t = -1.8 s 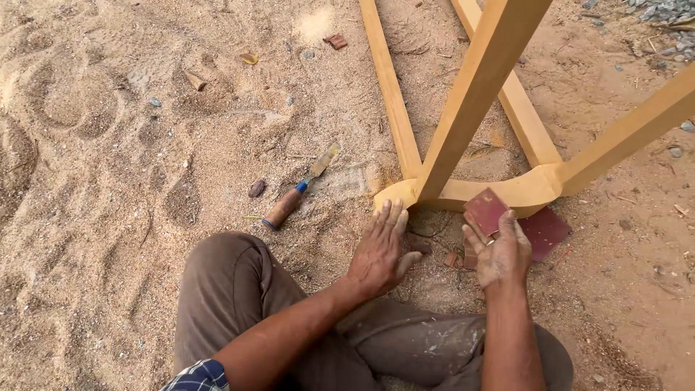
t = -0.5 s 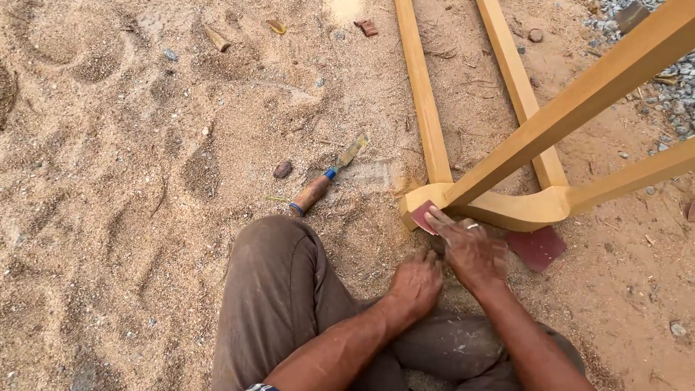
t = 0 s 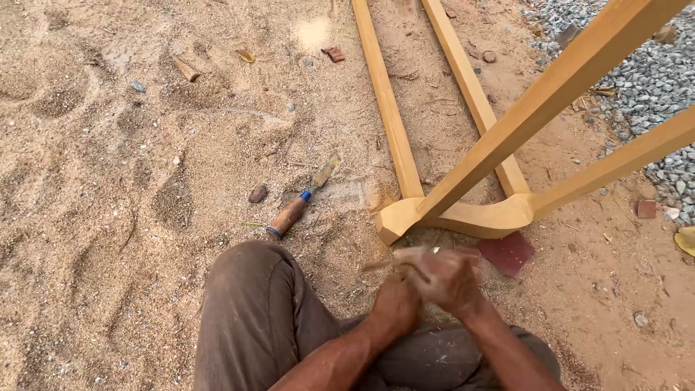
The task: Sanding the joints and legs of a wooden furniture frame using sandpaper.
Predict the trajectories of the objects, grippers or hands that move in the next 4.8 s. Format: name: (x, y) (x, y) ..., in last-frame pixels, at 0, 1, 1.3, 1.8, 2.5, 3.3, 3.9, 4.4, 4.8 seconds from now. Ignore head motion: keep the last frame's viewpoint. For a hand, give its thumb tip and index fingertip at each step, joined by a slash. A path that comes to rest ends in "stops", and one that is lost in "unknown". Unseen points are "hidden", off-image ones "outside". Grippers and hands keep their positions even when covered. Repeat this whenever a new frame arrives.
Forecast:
small folded maroon sandpaper: (380, 264) (431, 219) (395, 258) (450, 219) (493, 229) (500, 230) (498, 234) (494, 239) (471, 242)
left hand: (425, 297)/(410, 296) (417, 246)/(397, 224) (414, 239)/(390, 207) (416, 234)/(395, 200) (438, 238)/(429, 188) (461, 265)/(437, 242) (444, 260)/(425, 214) (417, 259)/(405, 213) (421, 260)/(400, 219)
right hand: (410, 247)/(414, 240) (441, 234)/(451, 237) (417, 243)/(426, 237) (462, 230)/(471, 237) (495, 241)/(501, 248) (499, 241)/(505, 248) (499, 245)/(505, 243) (497, 246)/(503, 244) (476, 243)/(473, 237)

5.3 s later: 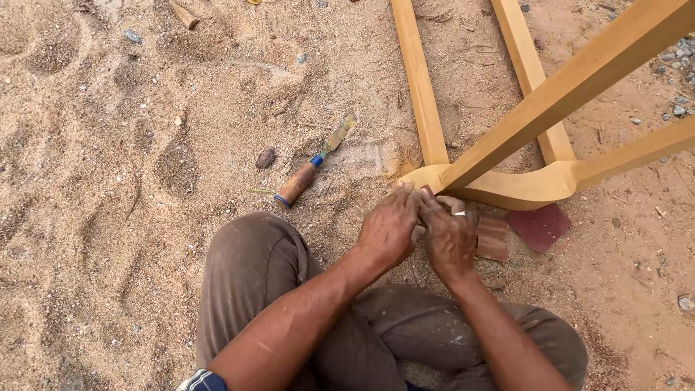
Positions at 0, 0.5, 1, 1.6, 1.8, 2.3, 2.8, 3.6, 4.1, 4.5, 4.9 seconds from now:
small folded maroon sandpaper: (426, 195) (424, 186) (423, 192) (419, 179) (419, 190) (420, 179) (421, 177) (417, 179) (418, 199) (419, 196) (412, 195)
left hand: (419, 232)/(410, 194) (407, 225)/(411, 191) (404, 234)/(410, 194) (405, 211)/(408, 180) (403, 225)/(408, 190) (407, 209)/(409, 177) (404, 209)/(408, 176) (399, 210)/(403, 177) (398, 229)/(404, 194) (398, 230)/(404, 193) (398, 219)/(401, 189)
right hand: (423, 217)/(420, 193) (429, 221)/(422, 203) (428, 216)/(424, 194) (422, 206)/(416, 200) (428, 219)/(419, 198) (426, 203)/(417, 185) (421, 207)/(420, 188) (419, 204)/(410, 186) (416, 218)/(411, 195) stops

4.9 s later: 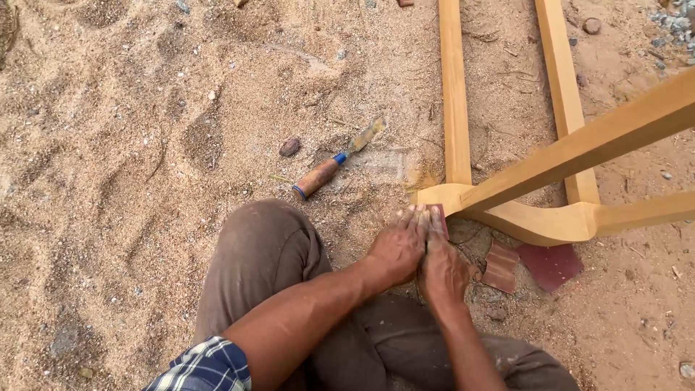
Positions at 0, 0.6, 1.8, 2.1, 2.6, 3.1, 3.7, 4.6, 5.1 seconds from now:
small folded maroon sandpaper: (435, 218) (436, 192) (435, 191) (436, 215) (429, 205) stops
left hand: (416, 240)/(424, 210) (422, 207)/(421, 185) (418, 209)/(419, 187) (425, 241)/(426, 209) (424, 224)/(420, 217) (420, 221)/(422, 202) (426, 232)/(426, 205) stops
right hand: (436, 242)/(433, 214) (432, 220)/(437, 189) (431, 219)/(434, 188) (426, 243)/(434, 207) (433, 234)/(431, 224) (445, 238)/(439, 208) (436, 244)/(434, 219) (425, 246)/(435, 214) (425, 245)/(436, 223)

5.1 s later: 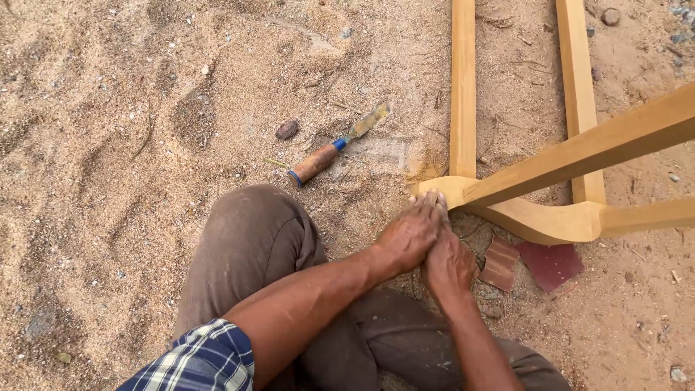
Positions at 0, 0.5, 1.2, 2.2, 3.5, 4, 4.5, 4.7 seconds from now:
small folded maroon sandpaper: (437, 199) (437, 184) (438, 203) (452, 194) (449, 190) (446, 205) (448, 205) (449, 182)
left hand: (431, 226)/(437, 201) (431, 207)/(442, 180) (426, 230)/(443, 201) (438, 229)/(455, 191) (428, 193)/(433, 161) (427, 184)/(427, 149) (432, 179)/(430, 150) (429, 178)/(427, 150)
right hand: (430, 239)/(442, 218) (434, 227)/(446, 206) (433, 241)/(446, 211) (443, 229)/(457, 204) (465, 230)/(468, 190) (463, 241)/(463, 197) (462, 233)/(464, 195) (461, 216)/(463, 180)

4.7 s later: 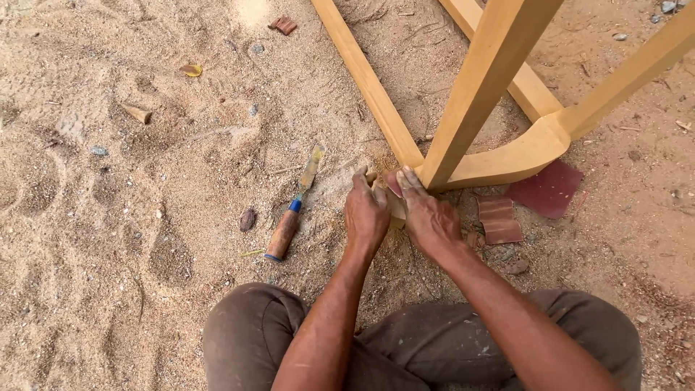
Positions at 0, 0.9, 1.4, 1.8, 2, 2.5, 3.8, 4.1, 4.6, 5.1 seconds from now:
small folded maroon sandpaper: (396, 182) (403, 203) (402, 211) (408, 218) (398, 189) (396, 198) (448, 196) (429, 185) (444, 156) (416, 161)
left hand: (375, 190)/(360, 168) (371, 174)/(366, 183) (371, 173)/(379, 188) (370, 178)/(378, 189) (371, 175)/(377, 186) (369, 171)/(376, 183) (437, 224)/(416, 179) (441, 286)/(433, 236) (441, 206)/(407, 165) (448, 234)/(422, 196)
right hand: (425, 205)/(408, 173) (420, 218)/(412, 191) (422, 230)/(413, 196) (426, 229)/(415, 200) (408, 204)/(402, 181) (405, 209)/(396, 182) (462, 212)/(451, 218) (461, 202)/(451, 174) (461, 176)/(421, 164) (438, 186)/(390, 176)

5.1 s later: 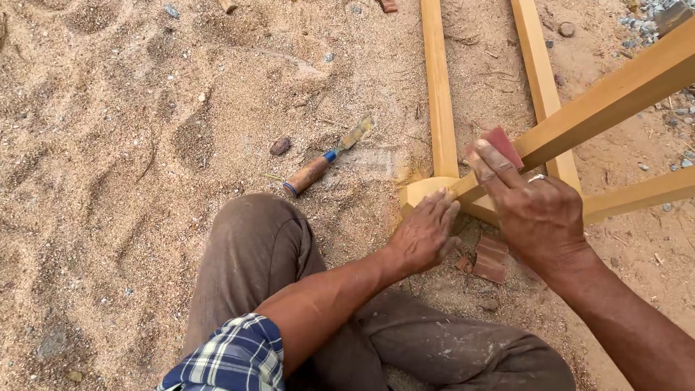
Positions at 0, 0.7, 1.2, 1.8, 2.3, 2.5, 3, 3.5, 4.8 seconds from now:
small folded maroon sandpaper: (496, 150) (513, 213) (535, 222) (531, 228) (512, 227) (491, 229) (442, 224) hidden (428, 200)
left hand: (461, 240)/(454, 199) (472, 221)/(458, 171) (452, 227)/(451, 183) (455, 238)/(439, 187) (448, 258)/(440, 208) (454, 287)/(453, 255) (451, 239)/(446, 211) (449, 196)/(441, 194) (425, 225)/(439, 200)
right hand: (502, 178)/(466, 153) (515, 230)/(513, 211) (543, 229)/(534, 226) (540, 232)/(533, 224) (523, 230)/(518, 224) (507, 232)/(502, 227) (448, 232)/(433, 225) (544, 222)/(512, 210) (651, 107)/(595, 95)

